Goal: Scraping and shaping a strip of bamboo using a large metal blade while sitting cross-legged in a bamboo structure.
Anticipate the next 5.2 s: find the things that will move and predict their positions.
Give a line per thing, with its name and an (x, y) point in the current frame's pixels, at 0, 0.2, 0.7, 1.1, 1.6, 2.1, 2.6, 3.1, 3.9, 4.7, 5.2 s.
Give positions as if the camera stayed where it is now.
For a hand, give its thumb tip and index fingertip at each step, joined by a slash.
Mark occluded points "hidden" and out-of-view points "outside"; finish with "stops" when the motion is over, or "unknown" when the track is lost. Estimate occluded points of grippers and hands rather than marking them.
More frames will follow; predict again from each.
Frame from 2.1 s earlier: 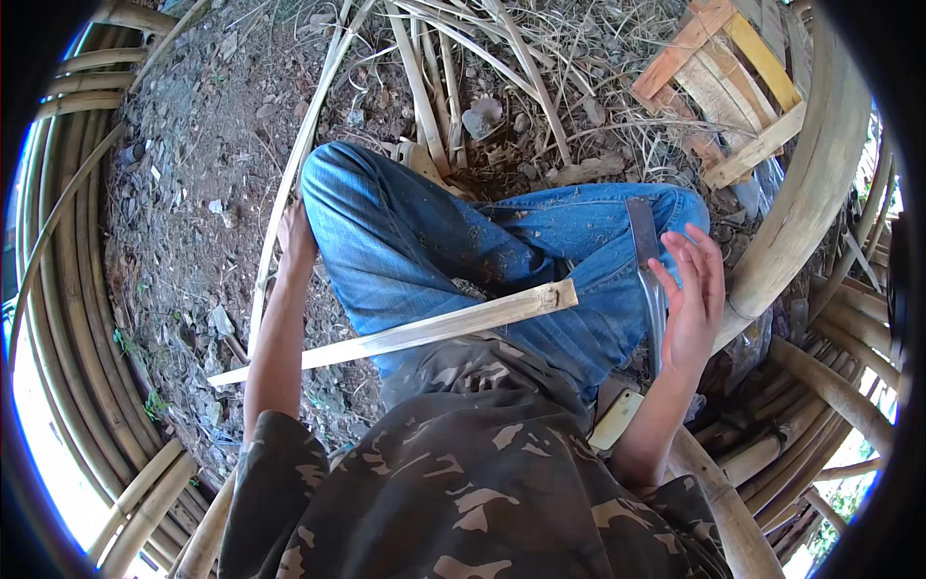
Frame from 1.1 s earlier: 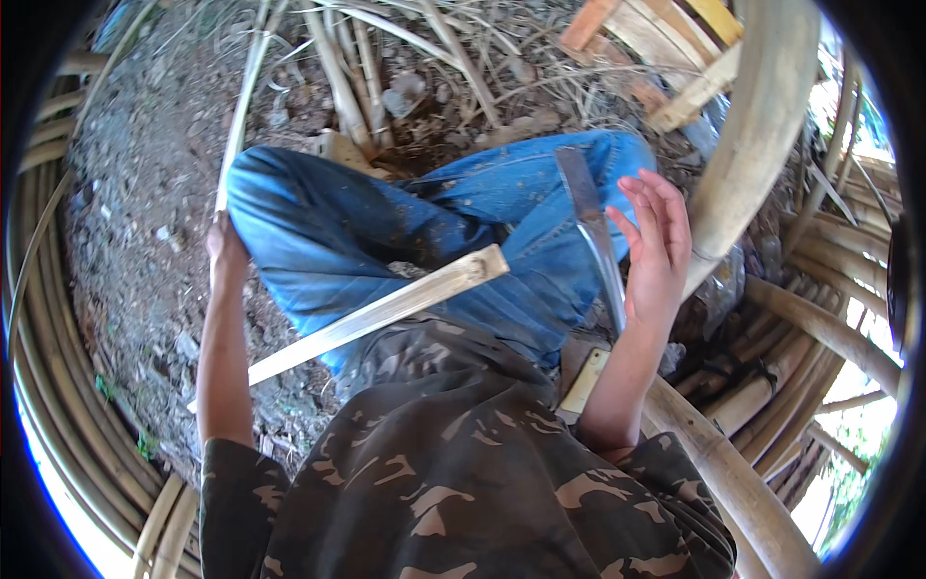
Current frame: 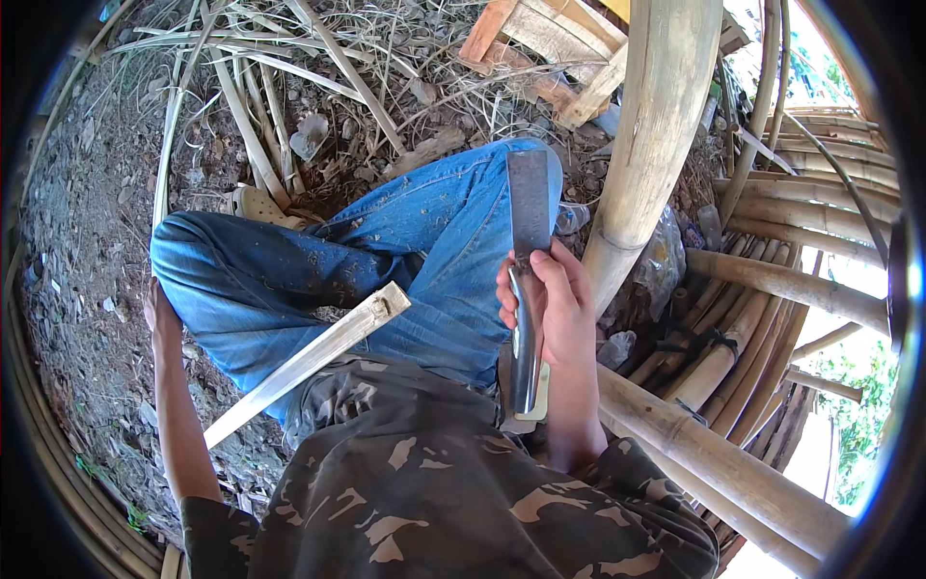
large metal blade: (528, 272) (521, 272) (544, 252) (540, 242) (541, 243) (538, 241) stops
left hand: (161, 274)/(164, 269) (165, 270)/(165, 268) (139, 283)/(165, 254) (156, 315)/(208, 257) (149, 254)/(169, 224) (187, 187)/(189, 199) (181, 189)/(182, 204) stops
right hand: (538, 250)/(515, 253) (528, 254)/(504, 256) (558, 226)/(548, 226) (554, 221)/(542, 221) (554, 221)/(544, 222) (555, 223)/(542, 226) (553, 221)/(538, 225) stops

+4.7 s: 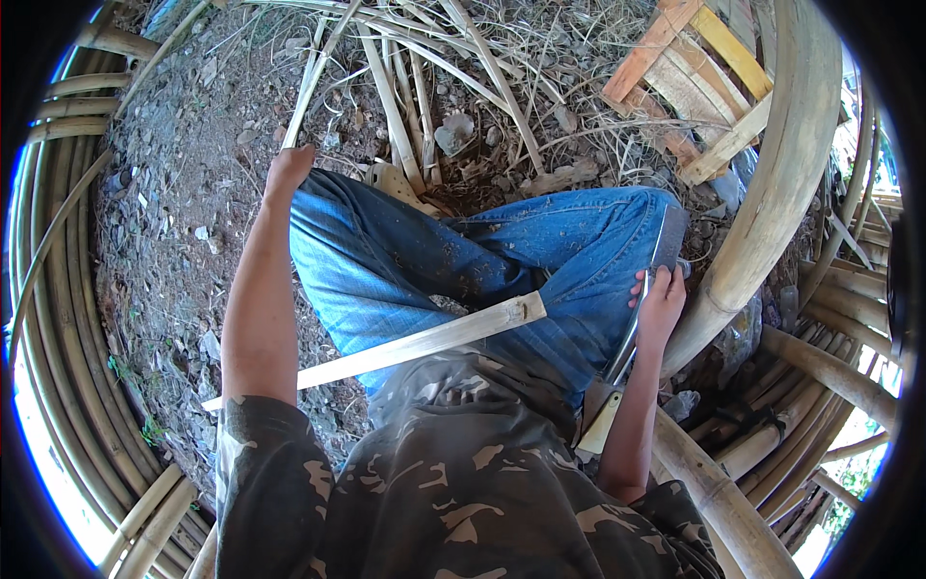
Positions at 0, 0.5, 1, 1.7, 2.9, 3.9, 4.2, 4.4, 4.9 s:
left hand: (310, 149)/(306, 158) (309, 148)/(305, 158) (309, 149)/(303, 158) (308, 127)/(310, 149) (310, 144)/(307, 158) (341, 148)/(351, 149) (447, 293)/(450, 318) (447, 303)/(438, 338) (440, 273)/(452, 299)

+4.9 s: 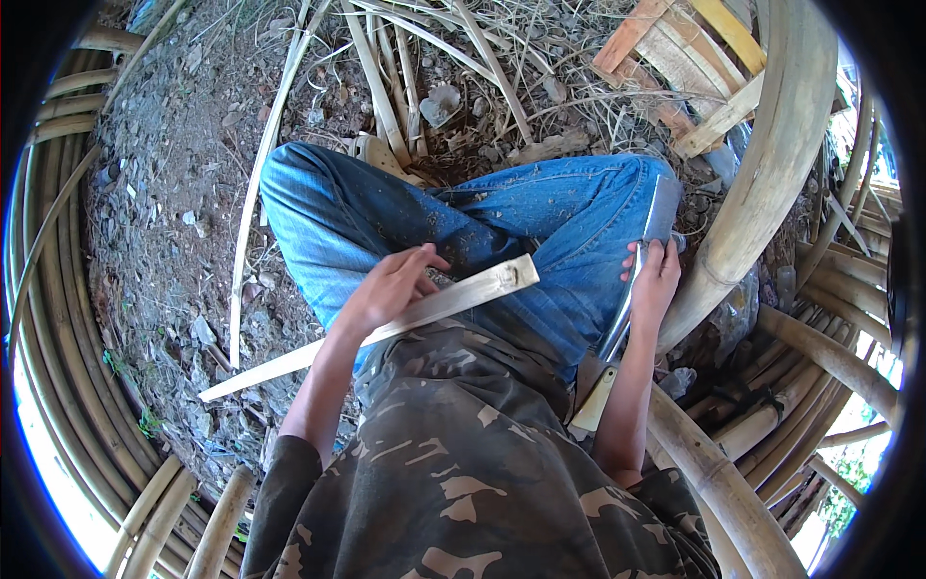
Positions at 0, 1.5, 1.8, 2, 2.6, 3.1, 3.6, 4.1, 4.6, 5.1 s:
wide flat bamboo strip: (376, 329) (373, 332) (361, 322) (369, 289) (390, 226) (389, 215) (386, 270) (378, 274) stops
large metal blade: (644, 253) (649, 254) (651, 250) (650, 253) (625, 262) (612, 265) (618, 258) (594, 268) stops
left hand: (425, 243)/(439, 270) (310, 350)/(290, 315) (297, 332)/(292, 312) (300, 314)/(296, 287) (356, 270)/(319, 225) (474, 150)/(460, 106) (463, 238)/(478, 200) (458, 241)/(477, 199) stops
right hand: (656, 240)/(642, 239) (661, 242)/(649, 237) (661, 239)/(651, 234) (655, 242)/(646, 239) (631, 249)/(621, 256) (617, 252)/(607, 257) (625, 234)/(609, 249) (604, 238)/(594, 259) stops

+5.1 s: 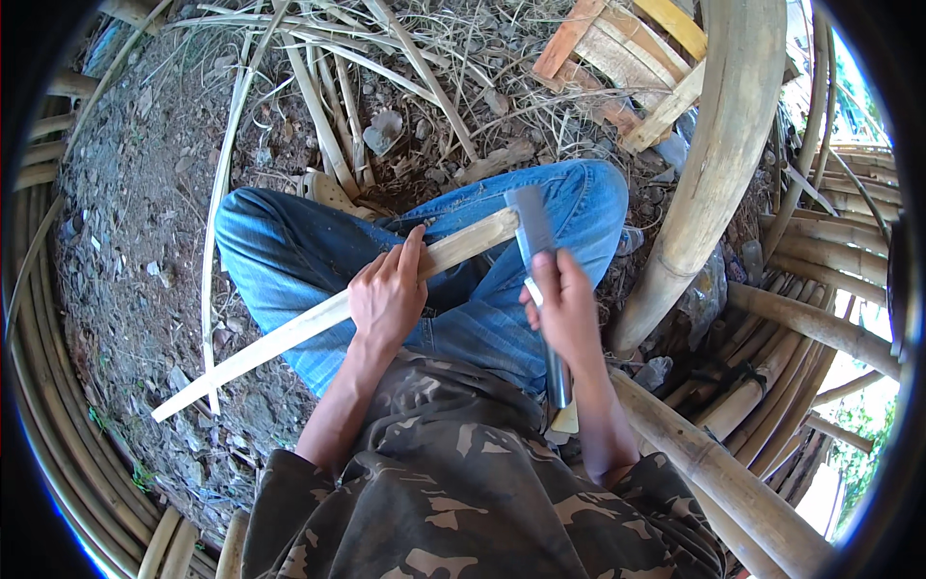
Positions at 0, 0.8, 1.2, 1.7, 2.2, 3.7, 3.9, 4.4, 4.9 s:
wide flat bamboo strip: (336, 310) (333, 314) (328, 318) (339, 310) (344, 308) (294, 344) (293, 342) (298, 337) (305, 337)
left hand: (406, 276)/(419, 229) (445, 278)/(436, 222) (418, 239)/(410, 233) (317, 252)/(312, 242) (201, 453)/(199, 454) (187, 463)/(177, 461) (159, 439)/(145, 435) (187, 224)/(184, 219) (233, 188)/(228, 187)
right hand: (551, 250)/(543, 269) (537, 258)/(535, 277) (533, 260)/(531, 278) (533, 262)/(530, 281) (530, 255)/(527, 276) (534, 265)/(537, 274) (531, 262)/(535, 271) (528, 255)/(530, 263) (529, 252)/(532, 258)

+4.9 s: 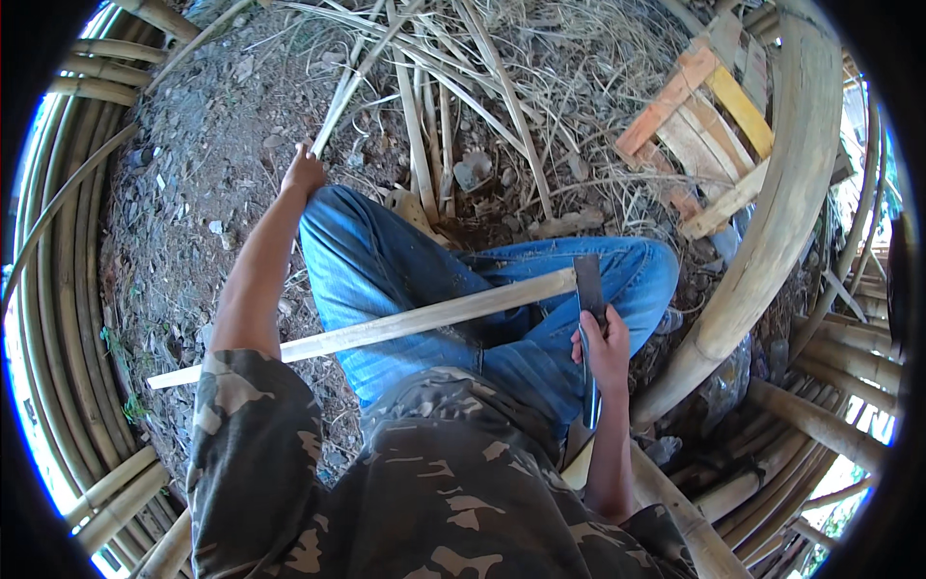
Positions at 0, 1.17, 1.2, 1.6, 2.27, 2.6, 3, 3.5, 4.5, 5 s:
wide flat bamboo strip: (362, 334) (413, 319) (415, 318) (368, 330) (355, 333) stops
left hand: (321, 178)/(316, 175) (438, 176)/(432, 160) (464, 196)/(459, 179) (487, 242)/(483, 227) (481, 240)/(470, 235) (481, 239)/(470, 235) (481, 239)/(470, 235) (479, 238)/(471, 226) (493, 230)/(475, 210) (496, 225)/(476, 201)

